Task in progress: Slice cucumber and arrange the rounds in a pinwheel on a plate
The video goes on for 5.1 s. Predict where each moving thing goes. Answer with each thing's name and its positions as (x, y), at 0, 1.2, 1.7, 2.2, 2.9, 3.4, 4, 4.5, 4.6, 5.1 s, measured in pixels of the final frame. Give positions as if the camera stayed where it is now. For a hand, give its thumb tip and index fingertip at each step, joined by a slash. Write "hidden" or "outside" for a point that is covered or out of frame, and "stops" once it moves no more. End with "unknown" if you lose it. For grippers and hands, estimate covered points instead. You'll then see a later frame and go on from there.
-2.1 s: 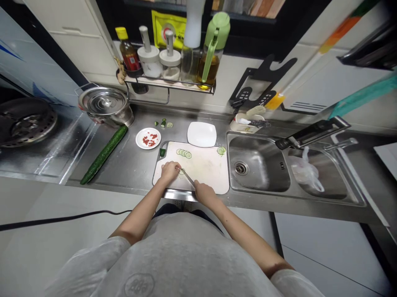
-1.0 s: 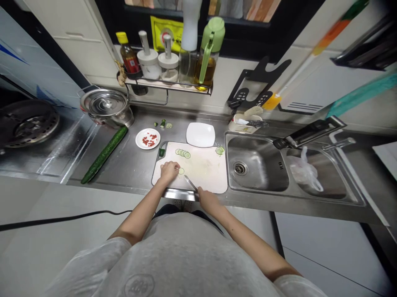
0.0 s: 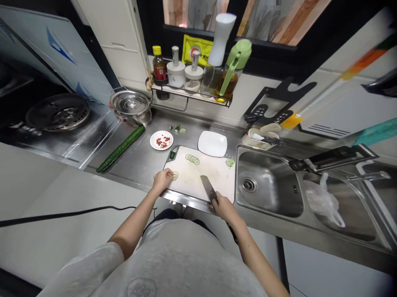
kitchen knife: (210, 191) (220, 187) (213, 187) (199, 185) (195, 183) (194, 182) (197, 188) (200, 190) (202, 190) (206, 190)
cucumber slice: (197, 162) (197, 162) (193, 170) (188, 173) (188, 173) (188, 173) (189, 173) (189, 174) (188, 174) (175, 175)
left hand: (172, 176)/(173, 174) (197, 161)/(199, 160) (191, 168)/(192, 166) (185, 169)/(186, 170) (184, 170)/(187, 170) (184, 169)/(187, 170) (185, 170)/(187, 170) (186, 172)/(188, 171) (187, 173)/(187, 172) (172, 174)/(171, 172)
right hand: (215, 200)/(214, 199) (225, 197)/(224, 193) (219, 197)/(217, 194) (206, 196)/(204, 193) (203, 196)/(199, 190) (203, 195)/(199, 189) (206, 203)/(202, 197) (207, 202)/(205, 198) (209, 201)/(207, 197) (213, 199)/(211, 197)

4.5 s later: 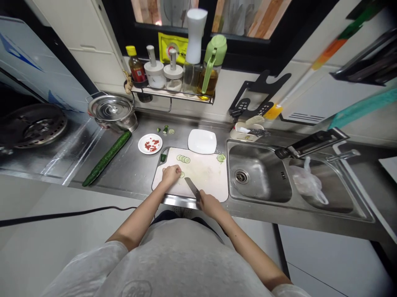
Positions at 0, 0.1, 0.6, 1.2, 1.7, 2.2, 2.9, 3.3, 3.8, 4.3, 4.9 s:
kitchen knife: (194, 190) (196, 189) (200, 188) (201, 188) (207, 187) (206, 187) (192, 186) (190, 184) (189, 184) (190, 184) (195, 190)
cucumber slice: (182, 175) (181, 175) (168, 177) hidden hidden hidden hidden hidden hidden hidden hidden
cucumber slice: (187, 160) (187, 160) (187, 160) (187, 160) (188, 160) (187, 167) (182, 176) stops
left hand: (179, 173)/(180, 172) (180, 174)/(180, 173) (164, 177)/(164, 175) (171, 169)/(171, 169) (187, 159)/(189, 159) (185, 165)/(186, 164) (178, 173)/(181, 172) stops
right hand: (202, 200)/(200, 197) (204, 199)/(202, 196) (207, 197)/(206, 195) (208, 197)/(206, 194) (214, 198)/(212, 195) (212, 197)/(210, 194) (200, 196)/(197, 192) (198, 195)/(196, 191) (199, 195)/(194, 190) (200, 193)/(196, 190) (205, 201)/(201, 196)

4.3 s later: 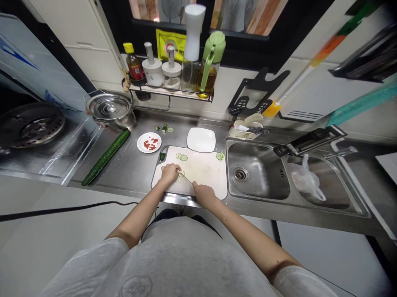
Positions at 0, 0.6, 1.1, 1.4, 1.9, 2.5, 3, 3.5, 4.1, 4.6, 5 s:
kitchen knife: (189, 182) (194, 188) (202, 186) (200, 185) (202, 185) (207, 186) (205, 184) (193, 185) (189, 184) stops
cucumber slice: (181, 174) (182, 174) (169, 176) (167, 176) hidden hidden hidden hidden hidden hidden hidden
cucumber slice: (185, 158) (185, 158) (185, 158) (185, 158) (185, 158) (185, 157) (185, 171) (182, 174) stops
left hand: (178, 171)/(181, 171) (179, 173)/(181, 172) (166, 176)/(166, 173) (164, 175)/(164, 173) (173, 167)/(174, 165) (184, 157)/(186, 157) (183, 170)/(183, 168) (178, 172)/(180, 172) stops
right hand: (199, 191)/(195, 188) (205, 199)/(201, 194) (209, 196)/(207, 192) (208, 195)/(206, 191) (209, 195)/(207, 192) (214, 197)/(212, 193) (212, 195)/(211, 192) (201, 195)/(198, 191) (198, 195)/(194, 190) stops

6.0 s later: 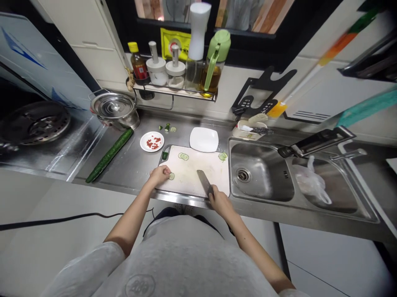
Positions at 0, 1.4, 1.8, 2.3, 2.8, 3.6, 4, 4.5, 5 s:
kitchen knife: (206, 184) (210, 183) (207, 182) (194, 182) (192, 180) (193, 179) (195, 184) (196, 186) (201, 185)
cucumber slice: (185, 157) (186, 155) (185, 166) (184, 172) (185, 172) (185, 173) (185, 172) (186, 173) (171, 175)
right hand: (212, 194)/(211, 188) (216, 193)/(215, 188) (212, 191)/(211, 186) (202, 191)/(200, 188) (202, 192)/(198, 187) (202, 190)/(197, 186) (205, 196)/(201, 190) (205, 198)/(202, 193) (208, 195)/(207, 190)

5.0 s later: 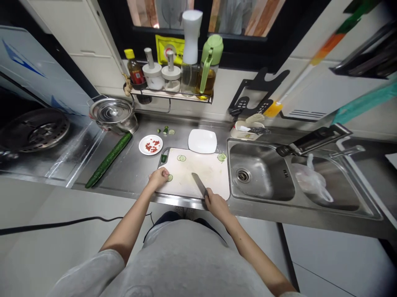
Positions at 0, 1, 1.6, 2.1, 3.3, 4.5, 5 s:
kitchen knife: (201, 186) (205, 185) (203, 184) (195, 185) (192, 183) (199, 191) (203, 189)
cucumber slice: (183, 158) (183, 158) (186, 172) (186, 175) (186, 175) (168, 178) (169, 178)
left hand: (167, 177)/(167, 175) (182, 158)/(185, 156) (184, 172)/(184, 170) (180, 173)/(183, 172) (181, 173)/(184, 172) (164, 177)/(165, 175) (176, 160)/(181, 156)
right hand: (208, 196)/(207, 192) (211, 194)/(211, 190) (210, 194)/(209, 190) (202, 194)/(200, 192) (201, 195)/(197, 190) (206, 198)/(204, 195) (209, 197)/(207, 192)

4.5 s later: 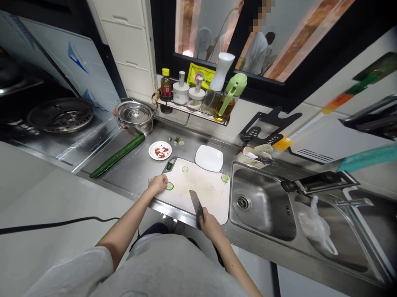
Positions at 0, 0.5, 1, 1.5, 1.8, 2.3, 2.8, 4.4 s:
kitchen knife: (197, 207) (201, 206) (207, 206) (198, 199) (194, 196) (193, 194) (192, 193) (215, 201)
cucumber slice: (185, 169) (185, 169) (185, 170) (186, 184) (185, 184) (185, 184) (185, 185) hidden
left hand: (166, 185)/(167, 183) (181, 171)/(186, 168) (184, 169)/(187, 170) (183, 179)/(185, 178) stops
right hand: (203, 216)/(201, 213) (206, 215)/(205, 210) (211, 216)/(210, 211) (204, 210)/(203, 206) (201, 206)/(198, 201) (199, 206)/(197, 201) (200, 204)/(196, 200) (219, 203)/(218, 200)

